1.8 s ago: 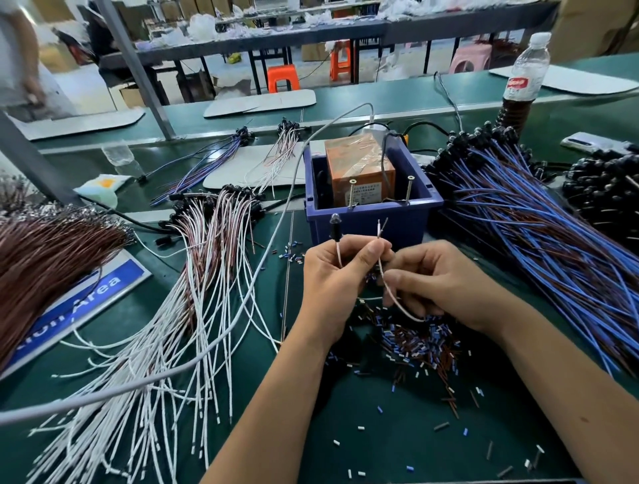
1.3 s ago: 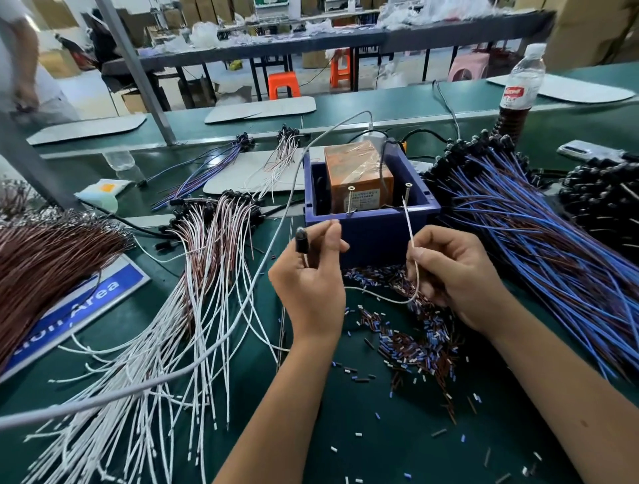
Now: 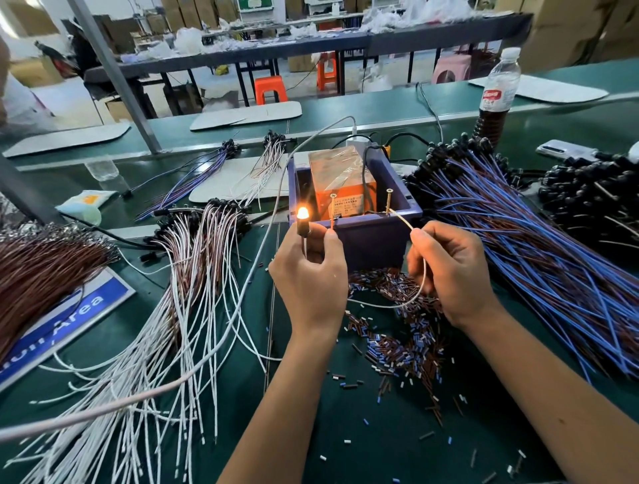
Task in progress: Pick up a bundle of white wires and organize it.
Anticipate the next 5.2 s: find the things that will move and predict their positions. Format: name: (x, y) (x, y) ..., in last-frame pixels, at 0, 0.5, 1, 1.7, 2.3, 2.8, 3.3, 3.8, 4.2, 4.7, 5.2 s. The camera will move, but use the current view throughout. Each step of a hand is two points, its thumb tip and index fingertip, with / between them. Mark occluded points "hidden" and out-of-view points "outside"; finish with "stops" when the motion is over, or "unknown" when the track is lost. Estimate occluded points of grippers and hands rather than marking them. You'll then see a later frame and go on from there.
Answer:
white and brown wire with black bulb socket: (379, 306) (415, 271) outside outside hidden hidden hidden hidden hidden hidden hidden
white and brown wire with black bulb socket: hidden hidden hidden hidden hidden hidden hidden (249, 193) (234, 202) (225, 114) (323, 223)
left hand: (324, 231)/(330, 239) (366, 192)/(372, 198) outside outside outside (229, 282)/(229, 284) (233, 217)/(233, 206) (255, 196)/(248, 191) (238, 124)/(237, 117) (75, 18)/(103, 15) (260, 175)/(293, 188)
right hand: (414, 230)/(416, 261) (472, 185)/(469, 223) outside outside outside (251, 287)/(259, 280) (242, 273)/(244, 278) (223, 258)/(246, 255) (211, 222)/(209, 220) (251, 127)/(267, 152) (331, 220)/(339, 230)

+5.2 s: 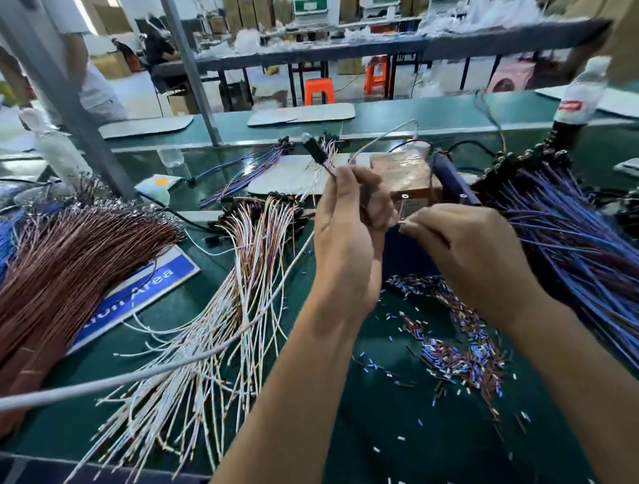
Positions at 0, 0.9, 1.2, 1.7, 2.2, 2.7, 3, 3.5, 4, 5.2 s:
white and brown wire with black bulb socket: (397, 222) (424, 270) (415, 270) (425, 270) (437, 263) (407, 348) (401, 378) (387, 395) (409, 380) (420, 329)
left hand: (344, 170)/(377, 185) (402, 275)/(403, 271) (400, 268)/(396, 272) (403, 272)/(396, 281) (396, 265)/(401, 268) (398, 248)/(408, 251) (409, 252)/(423, 257) (424, 263)/(440, 272) (419, 263)/(434, 266) (380, 226)/(385, 225)
right hand: (405, 219)/(407, 230) (425, 267)/(419, 260) (424, 262)/(420, 261) (434, 253)/(434, 260) (476, 268)/(455, 277) (458, 273)/(439, 309) (415, 305)/(410, 344) (439, 253)/(436, 268) (448, 245)/(426, 260) (480, 232)/(474, 227)

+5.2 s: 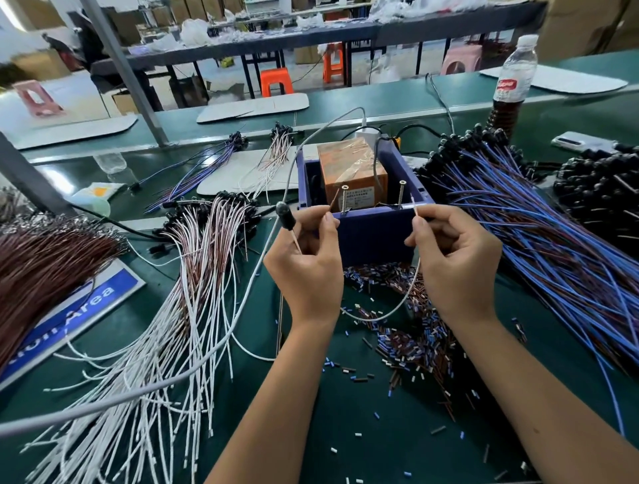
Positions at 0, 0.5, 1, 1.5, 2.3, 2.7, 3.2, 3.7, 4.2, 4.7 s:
white and brown wire with black bulb socket: (371, 320) (369, 329) (367, 328) (368, 326) outside outside hidden hidden hidden hidden
left hand: (323, 219)/(328, 218) (332, 220)/(335, 216) (335, 223)/(338, 217) (328, 222)/(333, 219) outside outside outside outside (276, 258)/(279, 267) (240, 205)/(246, 210)
right hand: (421, 217)/(415, 212) (415, 219)/(406, 211) (415, 218)/(407, 216) (418, 219)/(410, 218) outside outside outside outside (287, 294)/(283, 295) (259, 248)/(265, 252)

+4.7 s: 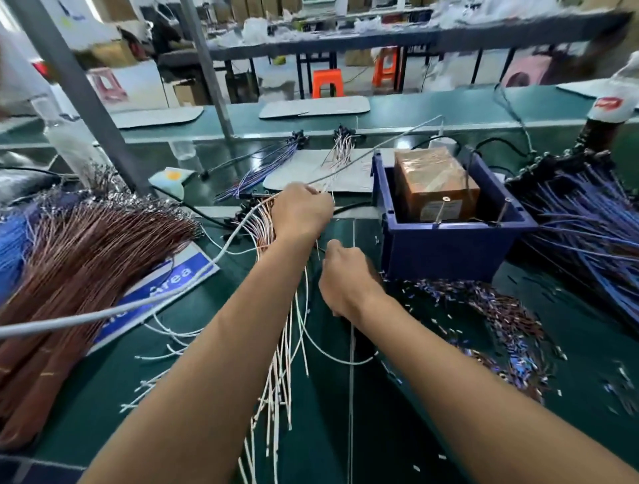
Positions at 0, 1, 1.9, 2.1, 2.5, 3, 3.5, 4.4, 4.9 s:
white and brown wire with black bulb socket: hidden (350, 276) (556, 267) (548, 276) (540, 267) (528, 256) (520, 275) (475, 288) (495, 286)
left hand: (318, 204)/(324, 210) (324, 152)/(336, 172) (465, 278)/(467, 266) (466, 289)/(462, 275) (461, 290)/(463, 294) (468, 297)/(465, 310) (475, 289)/(485, 303) (466, 264)/(484, 288) (472, 277)/(485, 305)
right hand: (333, 248)/(335, 253) (352, 261)/(332, 258) (477, 263)/(478, 272) (473, 272)/(473, 279) (476, 269)/(486, 288) (512, 255)/(509, 281) (580, 233)/(556, 246) (487, 293)/(475, 307) (492, 276)/(478, 282)

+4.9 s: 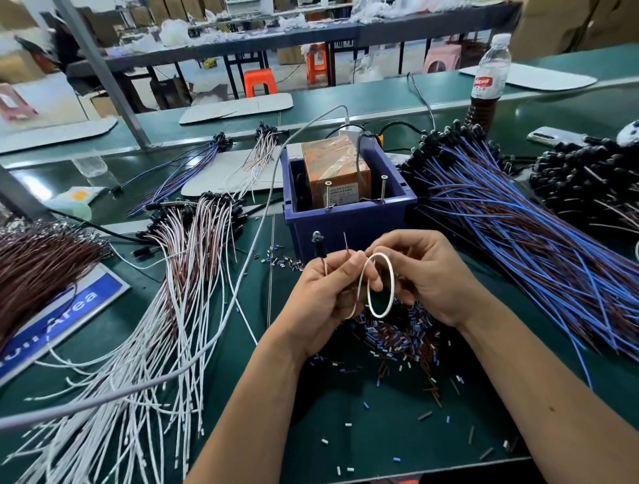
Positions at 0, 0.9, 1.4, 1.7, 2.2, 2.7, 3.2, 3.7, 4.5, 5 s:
white and brown wire with black bulb socket: (379, 257) (387, 252) (376, 238) (371, 242) (350, 219) (354, 214) (354, 218) (465, 179) outside hidden
left hand: (361, 253)/(372, 276) (345, 242)/(372, 247) (327, 227)/(347, 222) (309, 226)/(332, 217) (295, 230)/(291, 218) (314, 208)/(325, 221) (316, 211)/(328, 227) (408, 167)/(413, 188) outside outside
right hand: (375, 249)/(367, 256) (397, 221)/(384, 232) (423, 210)/(419, 215) (439, 208)/(434, 204) (405, 203)/(402, 216) (397, 209)/(396, 219) (397, 208)/(397, 219) (552, 173)/(547, 180) outside outside

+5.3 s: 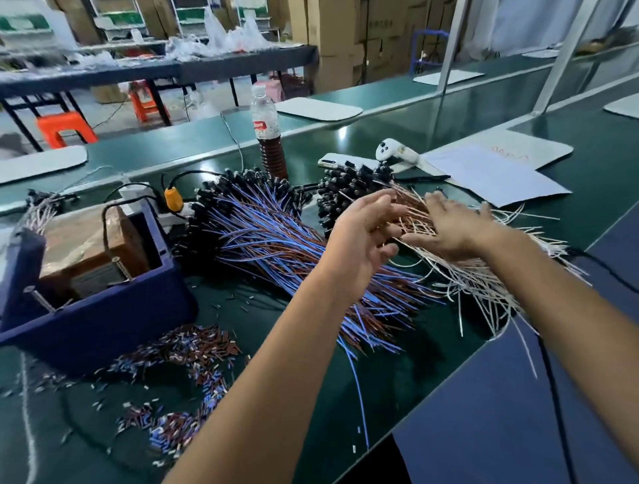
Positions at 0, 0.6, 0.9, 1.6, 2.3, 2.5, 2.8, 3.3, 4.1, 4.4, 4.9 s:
white and brown wire with black bulb socket: hidden hidden hidden hidden outside outside outside outside (112, 354) (117, 354) (118, 313)
left hand: (386, 204)/(396, 198) (26, 481)/outside outside outside outside outside outside outside (103, 367)/(100, 368) (103, 361)/(104, 367) (68, 358)/(79, 373)
right hand: (400, 232)/(429, 192) (73, 435)/(90, 424) outside outside outside outside outside outside (112, 341)/(123, 336) (112, 339)/(124, 335) (121, 319)/(141, 356)

